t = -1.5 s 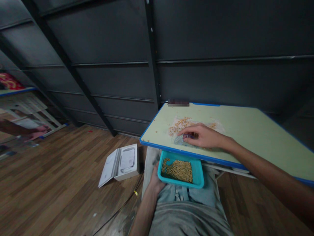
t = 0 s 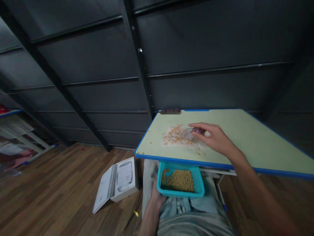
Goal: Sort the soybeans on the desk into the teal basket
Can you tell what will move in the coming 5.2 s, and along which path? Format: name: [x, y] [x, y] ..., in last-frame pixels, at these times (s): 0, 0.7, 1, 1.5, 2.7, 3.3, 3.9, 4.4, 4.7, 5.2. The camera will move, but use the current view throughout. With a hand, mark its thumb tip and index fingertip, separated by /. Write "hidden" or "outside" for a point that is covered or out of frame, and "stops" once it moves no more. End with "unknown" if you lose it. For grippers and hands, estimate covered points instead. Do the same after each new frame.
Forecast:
clear plastic protractor: [188, 134] [197, 135] [200, 139] [198, 143] [196, 145] [195, 147] [191, 154] [192, 154] [191, 147] [199, 136]
right hand: [193, 132]/[187, 127] [206, 135]/[203, 130] [206, 138]/[203, 134] [203, 141]/[199, 138] [200, 143]/[197, 139] [198, 145]/[195, 143] [194, 150]/[190, 148] [196, 153]/[190, 149] [196, 148]/[190, 141] [206, 139]/[202, 132]

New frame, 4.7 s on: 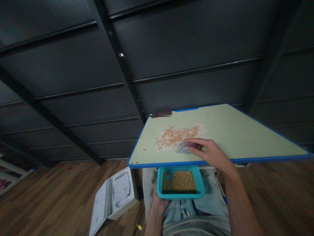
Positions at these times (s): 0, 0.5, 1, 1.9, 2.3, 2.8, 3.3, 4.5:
clear plastic protractor: [184, 147] [191, 136] [189, 139] [187, 147] [186, 149] [185, 152] stops
right hand: [190, 148]/[183, 142] [198, 138]/[193, 131] [196, 138]/[191, 134] [192, 143]/[187, 142] [191, 145]/[186, 143] [190, 148]/[185, 146] [190, 150]/[185, 148] [190, 151]/[185, 149]

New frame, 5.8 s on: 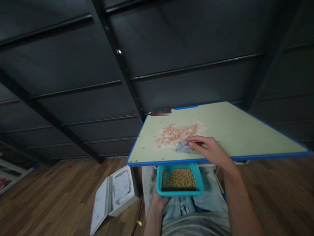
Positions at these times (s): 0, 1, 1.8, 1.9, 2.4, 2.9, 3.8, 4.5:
clear plastic protractor: [184, 147] [161, 143] [160, 156] [160, 156] [160, 156] [160, 155] [160, 156] [160, 150]
right hand: [189, 144]/[184, 142] [168, 140]/[162, 139] [165, 151]/[160, 150] [165, 151]/[159, 151] [165, 151]/[159, 151] [164, 151]/[159, 151] [164, 150]/[159, 150] [167, 147]/[161, 145]

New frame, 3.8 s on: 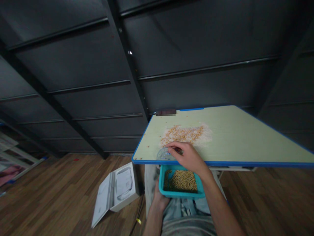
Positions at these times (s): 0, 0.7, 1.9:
clear plastic protractor: [165, 155] [165, 150] [169, 142]
right hand: [169, 150]/[164, 149] [172, 147]/[165, 144] [176, 141]/[171, 140]

